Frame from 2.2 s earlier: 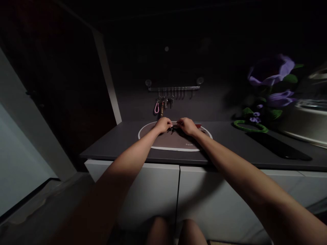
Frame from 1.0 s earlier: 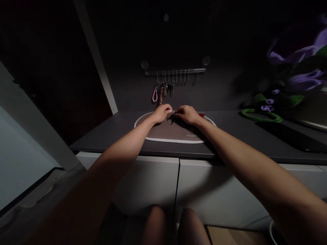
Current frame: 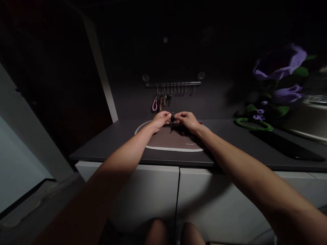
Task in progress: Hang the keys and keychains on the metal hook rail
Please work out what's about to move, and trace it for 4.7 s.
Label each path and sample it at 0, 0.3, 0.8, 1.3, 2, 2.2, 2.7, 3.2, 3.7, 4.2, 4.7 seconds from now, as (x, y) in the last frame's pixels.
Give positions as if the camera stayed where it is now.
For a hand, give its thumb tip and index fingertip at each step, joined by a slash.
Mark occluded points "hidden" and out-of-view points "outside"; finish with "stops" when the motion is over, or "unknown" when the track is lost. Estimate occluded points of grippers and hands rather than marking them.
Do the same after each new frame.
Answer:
small bunch of black-headed keys: (173, 119) (173, 119) (177, 111) (175, 96) stops
left hand: (172, 115)/(171, 116) (173, 115)/(172, 115) (170, 116)/(170, 117) (170, 119)/(171, 120) (170, 119)/(171, 120) (170, 119)/(171, 120) (170, 119)/(171, 119) (172, 120)/(173, 120) (171, 124)/(175, 123) (171, 126)/(175, 126) (170, 127)/(173, 127)
right hand: (175, 116)/(174, 117) (175, 116)/(175, 116) (177, 108)/(180, 109) (178, 95)/(177, 95) (176, 93)/(176, 95) (177, 95)/(177, 95) (178, 99)/(177, 99) (183, 115)/(181, 112) (184, 123)/(181, 122) stops

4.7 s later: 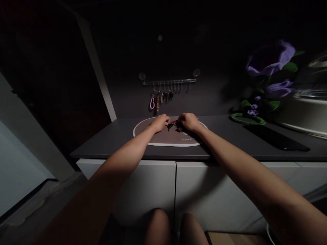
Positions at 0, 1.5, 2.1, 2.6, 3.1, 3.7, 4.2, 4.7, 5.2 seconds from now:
key ring with long dark key: (172, 125) (170, 118) (171, 117) (173, 116) (175, 111) (178, 96) (175, 95) (175, 97) (174, 98)
left hand: (167, 124)/(170, 124) (167, 111)/(167, 111) (170, 110)/(170, 110) (172, 110)/(171, 110) (171, 110)/(170, 112) (169, 113)/(169, 117) stops
right hand: (182, 120)/(178, 119) (175, 116)/(174, 115) (173, 114)/(172, 113) (174, 112)/(174, 113) (178, 107)/(178, 109) (178, 88)/(180, 91) (178, 89)/(177, 89) (178, 93)/(178, 92) (177, 94)/(177, 94)

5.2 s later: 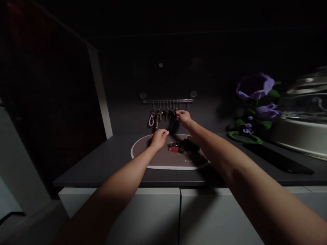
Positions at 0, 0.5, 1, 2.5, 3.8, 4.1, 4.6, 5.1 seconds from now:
keys with brown leather strap: (181, 148) (181, 148) (181, 148) (179, 145) (177, 136) (178, 136) (181, 138) (182, 138)
left hand: (168, 132)/(169, 135) (172, 135)/(173, 136) (174, 140)/(175, 139) (171, 137)/(171, 138) (170, 126)/(171, 128) (172, 128)/(173, 129) (174, 128)/(173, 129) (178, 132)/(177, 133)
right hand: (175, 112)/(175, 112) (178, 116)/(178, 114) (186, 129)/(184, 127) (193, 138)/(187, 137) (178, 138)/(178, 136) (179, 137)/(180, 136) (185, 132)/(183, 133) (186, 129)/(186, 132)

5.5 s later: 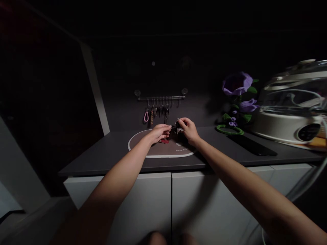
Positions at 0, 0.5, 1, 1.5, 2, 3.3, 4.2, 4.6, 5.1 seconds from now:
keys with brown leather strap: (176, 129) (176, 120) (171, 113) stops
keychain with black and green car fob: (183, 137) (183, 137) (183, 137) (183, 137) (183, 137) (183, 137) (180, 137) (181, 134) (180, 130)
left hand: (173, 126)/(170, 128) (165, 124)/(163, 126) (162, 126)/(161, 127) (161, 125)/(161, 127) (161, 125)/(161, 126) (166, 128)/(166, 130) (167, 129)/(167, 130) (169, 128)/(170, 128) (172, 126)/(173, 124)
right hand: (179, 119)/(179, 122) (177, 110)/(178, 113) (172, 99)/(173, 105) (172, 101)/(171, 104) (172, 102)/(171, 106) (182, 130)/(183, 131) (178, 134)/(177, 131) (177, 128)/(176, 128) (180, 124)/(176, 125)

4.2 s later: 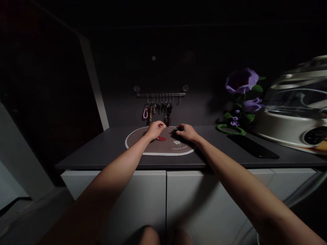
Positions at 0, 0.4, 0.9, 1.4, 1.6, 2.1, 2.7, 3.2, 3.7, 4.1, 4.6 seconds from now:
keychain with black and green car fob: (178, 135) (180, 133) (178, 128) (176, 129) (176, 129) (170, 131) (169, 134) (170, 134) (169, 129) (171, 121) (180, 108)
left hand: (165, 126)/(166, 127) (167, 126)/(168, 126) (170, 124)/(172, 122) (171, 124)/(169, 125) (169, 122)/(167, 124) (167, 119)/(165, 121) (170, 120)/(168, 121) (171, 120)/(169, 123) (168, 117)/(166, 119) (164, 115)/(162, 115) (162, 114)/(161, 116)
right hand: (176, 132)/(176, 129) (176, 126)/(174, 126) (178, 121)/(175, 123) (176, 122)/(173, 121) (176, 123)/(174, 120) (172, 131)/(171, 122) (172, 124)/(171, 122) (172, 123)/(172, 121) (170, 121)/(170, 121) (171, 111)/(173, 113) (178, 98)/(179, 100)

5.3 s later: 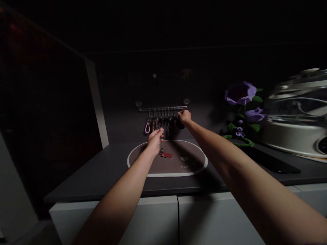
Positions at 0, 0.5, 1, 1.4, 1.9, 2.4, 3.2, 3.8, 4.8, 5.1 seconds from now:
key with red tag: (166, 155) (166, 155) (166, 155) (166, 155) (165, 155) (168, 149) (166, 146) (171, 144) (183, 121) (185, 117)
left hand: (164, 127)/(163, 129) (161, 127)/(160, 129) (160, 132)/(160, 132) (164, 146)/(162, 147) (162, 152)/(161, 152) (167, 143)/(166, 143) (166, 137)/(165, 137) (169, 138)/(168, 137) stops
right hand: (178, 113)/(177, 115) (179, 116)/(178, 117) (175, 126)/(174, 126) (171, 146)/(170, 147) (169, 147)/(169, 148) (168, 143)/(168, 143) (167, 143)/(168, 140) (171, 138)/(171, 138) unknown

